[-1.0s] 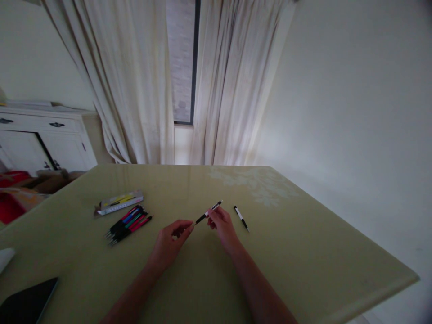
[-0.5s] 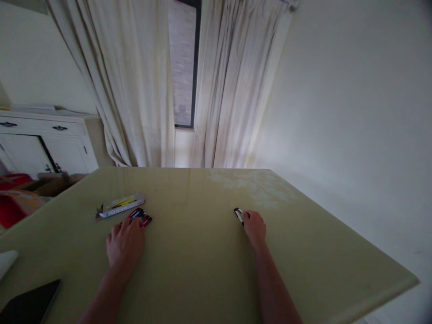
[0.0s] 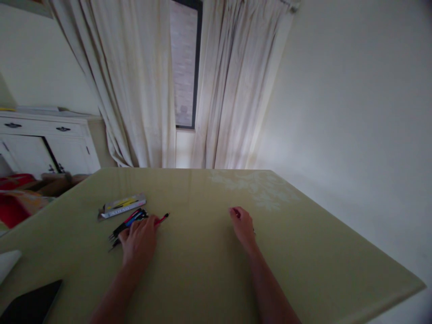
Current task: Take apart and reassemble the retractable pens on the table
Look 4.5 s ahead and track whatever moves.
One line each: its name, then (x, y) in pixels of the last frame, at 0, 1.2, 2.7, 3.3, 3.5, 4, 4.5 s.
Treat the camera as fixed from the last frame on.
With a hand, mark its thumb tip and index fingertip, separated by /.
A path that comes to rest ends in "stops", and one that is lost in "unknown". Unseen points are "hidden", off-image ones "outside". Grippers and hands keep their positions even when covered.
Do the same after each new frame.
pink pen barrel: (161, 220) (204, 225) (201, 225) stops
left hand: (158, 223)/(160, 222) (192, 231)/(193, 234) (189, 230)/(190, 233) (189, 231)/(189, 236) (190, 231)/(190, 233) (188, 231)/(189, 239) (187, 229)/(188, 239)
right hand: (230, 209)/(228, 213) (204, 218)/(204, 223) (199, 224)/(199, 224) stops

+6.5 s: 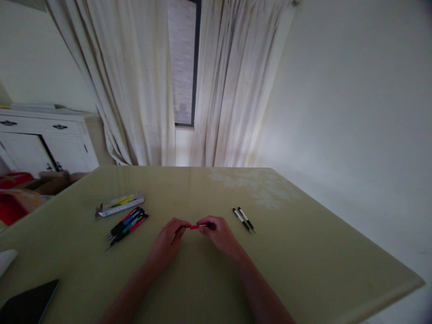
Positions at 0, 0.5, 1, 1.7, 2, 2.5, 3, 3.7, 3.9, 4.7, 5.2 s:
pink pen barrel: (201, 226) (204, 225) (212, 214) (219, 220) hidden hidden hidden hidden (218, 221) stops
black pen grip section: (182, 228) (181, 228) (178, 224) (183, 227) (184, 231) (180, 230) (173, 231) (181, 237) (180, 236) (183, 234) hidden
thin ink refill: hidden (189, 226) (186, 220) (190, 223) (193, 228) (197, 223) (199, 221) (190, 228) stops
left hand: (185, 227)/(191, 227) (184, 226)/(189, 227) (179, 223)/(183, 223) (183, 226)/(187, 225) (189, 229)/(192, 231) (188, 226)/(189, 229) (184, 225)/(184, 227) (189, 235)/(193, 237) (190, 233)/(191, 234) (193, 235)/(191, 234) (194, 238)/(191, 235)
right hand: (199, 228)/(196, 226) (204, 228)/(201, 227) (211, 215)/(212, 213) (219, 220)/(216, 220) (206, 220)/(204, 220) (205, 218)/(205, 223) (209, 211)/(210, 218) (196, 220)/(195, 218) (191, 228)/(191, 230) (194, 237)/(195, 239) (194, 241)/(195, 240)

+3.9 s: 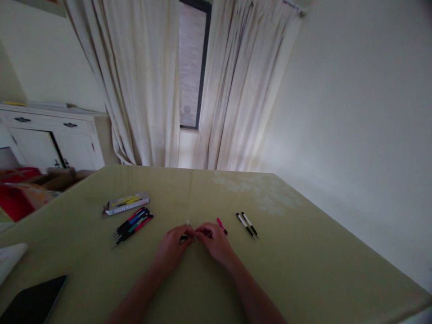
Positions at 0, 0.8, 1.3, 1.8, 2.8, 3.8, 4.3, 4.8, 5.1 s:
black pen grip section: (184, 238) (187, 236) hidden hidden (202, 231) (207, 228) (209, 229) (209, 229) hidden
thin ink refill: (191, 229) (193, 230) (193, 231) (193, 237) stops
left hand: (193, 236)/(195, 237) (196, 238)/(195, 236) (197, 241)/(194, 238) (193, 240)/(195, 244) (194, 228)/(195, 227) (182, 227)/(183, 226) (180, 225)/(182, 226) (187, 236)/(194, 231) (190, 242)/(191, 243)
right hand: (195, 231)/(194, 232) (198, 239)/(198, 242) (197, 244)/(198, 243) (205, 233)/(205, 233) (194, 234)/(196, 234) (212, 225)/(214, 229) (222, 216)/(222, 221) (205, 228)/(206, 228) (200, 233)/(201, 233)

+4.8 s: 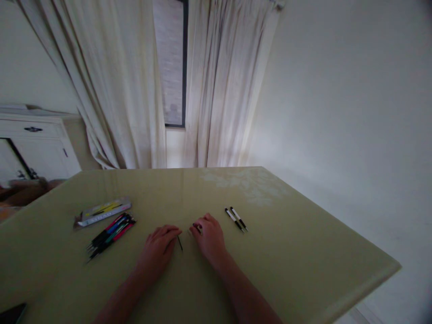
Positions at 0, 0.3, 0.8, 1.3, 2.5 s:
small pen spring: (189, 232) (188, 234) (184, 235) (184, 234) (180, 244)
left hand: (174, 238)/(182, 233) (179, 244)/(180, 245) (176, 235)/(180, 235) (177, 234)/(183, 234) (179, 233)/(178, 235)
right hand: (194, 227)/(194, 228) (189, 233)/(189, 234) (186, 232)/(185, 234) (186, 232)/(184, 234) (179, 243)/(177, 244)

